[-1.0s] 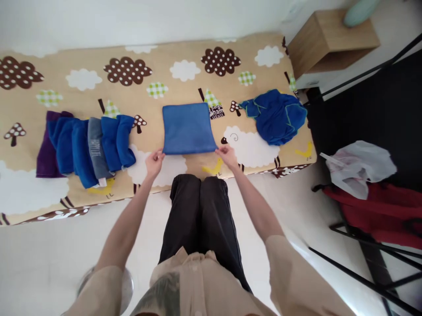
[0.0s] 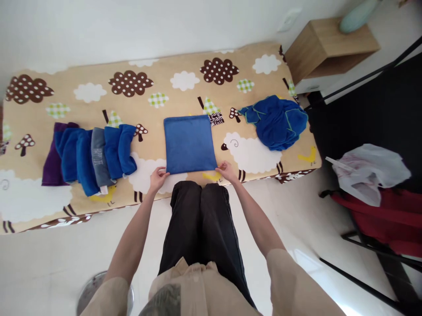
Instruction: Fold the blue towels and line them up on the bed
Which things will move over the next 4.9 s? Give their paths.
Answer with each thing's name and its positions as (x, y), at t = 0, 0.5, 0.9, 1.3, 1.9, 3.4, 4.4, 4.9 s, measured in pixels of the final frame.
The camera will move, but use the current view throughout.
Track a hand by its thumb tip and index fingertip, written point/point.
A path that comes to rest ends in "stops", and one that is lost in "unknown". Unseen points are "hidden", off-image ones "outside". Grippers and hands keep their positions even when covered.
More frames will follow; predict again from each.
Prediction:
blue square towel: (190, 144) (191, 157) (191, 158) (191, 158) (191, 157) (190, 142) (190, 147) (191, 151)
left hand: (169, 173)/(166, 169) (170, 178)/(164, 176) (168, 144)/(166, 140) (168, 136)/(167, 136) (168, 135)/(167, 134) (192, 156)/(192, 145) (171, 175)/(167, 171) (169, 179)/(167, 175)
right hand: (214, 168)/(221, 168) (215, 175)/(220, 174) (211, 143)/(209, 141) (209, 132)/(208, 131) (206, 130)/(208, 129) (194, 151)/(193, 142) (214, 169)/(219, 166) (213, 173)/(216, 173)

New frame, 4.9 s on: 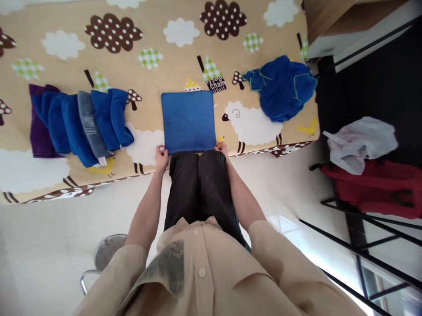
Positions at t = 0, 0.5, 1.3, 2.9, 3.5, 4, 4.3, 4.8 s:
left hand: (167, 151)/(165, 147) (170, 158)/(170, 151) (168, 147)/(169, 145) (165, 142)/(165, 146) (164, 144)/(159, 141) (172, 150)/(177, 140) (171, 146)/(177, 140) (168, 156)/(174, 149)

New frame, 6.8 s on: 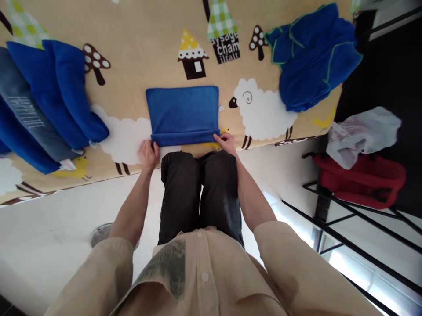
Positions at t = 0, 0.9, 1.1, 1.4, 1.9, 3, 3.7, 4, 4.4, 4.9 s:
left hand: (154, 142)/(154, 146) (158, 143)/(156, 133) (163, 146)/(157, 131) (161, 143)/(156, 130) (153, 142)/(154, 130) (149, 132)/(152, 138) (149, 132)/(152, 138) (149, 132)/(151, 137) (148, 133)/(151, 137) (148, 142)/(144, 137)
right hand: (211, 133)/(220, 141) (210, 130)/(219, 139) (211, 129)/(219, 133) (214, 138)/(216, 132) (213, 137)/(213, 126) (215, 126)/(214, 134) (215, 126)/(214, 134) (215, 125)/(214, 133) (216, 125)/(214, 132) (216, 126)/(216, 127)

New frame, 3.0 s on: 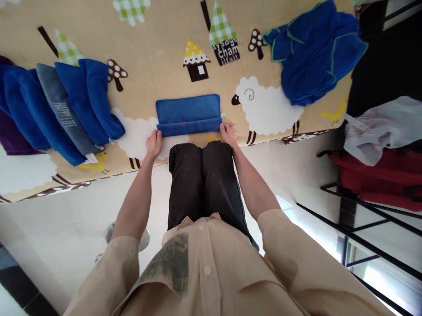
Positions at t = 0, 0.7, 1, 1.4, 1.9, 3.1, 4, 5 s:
left hand: (159, 130)/(162, 136) (159, 130)/(162, 136) (159, 129)/(161, 135) (158, 130)/(161, 134) (158, 138)/(155, 134) (165, 135)/(167, 127) (159, 118)/(158, 120) (168, 125)/(168, 118)
right hand: (219, 122)/(220, 131) (220, 123)/(219, 131) (220, 121)/(219, 130) (221, 122)/(219, 129) (220, 122)/(221, 124) (214, 125)/(209, 120) (212, 107)/(215, 106) (202, 123)/(202, 113)

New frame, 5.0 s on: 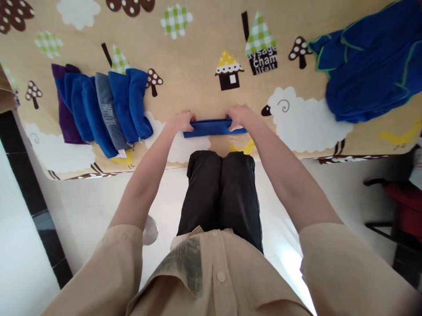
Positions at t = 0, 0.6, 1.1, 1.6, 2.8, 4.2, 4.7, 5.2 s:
blue square towel: (213, 127) (205, 132) (198, 120) (157, 110) (134, 131) (131, 115) stops
left hand: (192, 129)/(193, 123) (198, 141)/(198, 142) (188, 111)/(190, 110) (136, 111)/(135, 99) (99, 150)/(100, 140) (150, 167)/(141, 146) (204, 176)/(197, 158) (217, 168)/(213, 151)
right hand: (226, 130)/(227, 120) (231, 132)/(220, 126) (215, 137)/(208, 119) (163, 147)/(159, 128) (136, 149)/(135, 143) unknown

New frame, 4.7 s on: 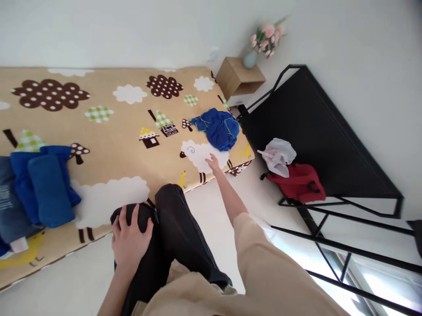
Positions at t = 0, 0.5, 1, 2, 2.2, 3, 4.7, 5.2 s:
blue towel with green trim: (221, 137) (221, 137) (209, 135) (163, 222) (161, 224) (172, 285) (162, 264) (165, 261)
left hand: (147, 218)/(137, 205) (158, 206)/(151, 194) (159, 205)/(151, 194) (148, 251)/(155, 238) (152, 255)/(156, 239) outside/(184, 295) unknown
right hand: (205, 159)/(207, 154) (216, 147)/(218, 143) (201, 157)/(199, 156) (168, 270)/(167, 248) (166, 270)/(166, 249) (184, 296)/(192, 286) (185, 300)/(181, 272) (190, 299)/(183, 302)

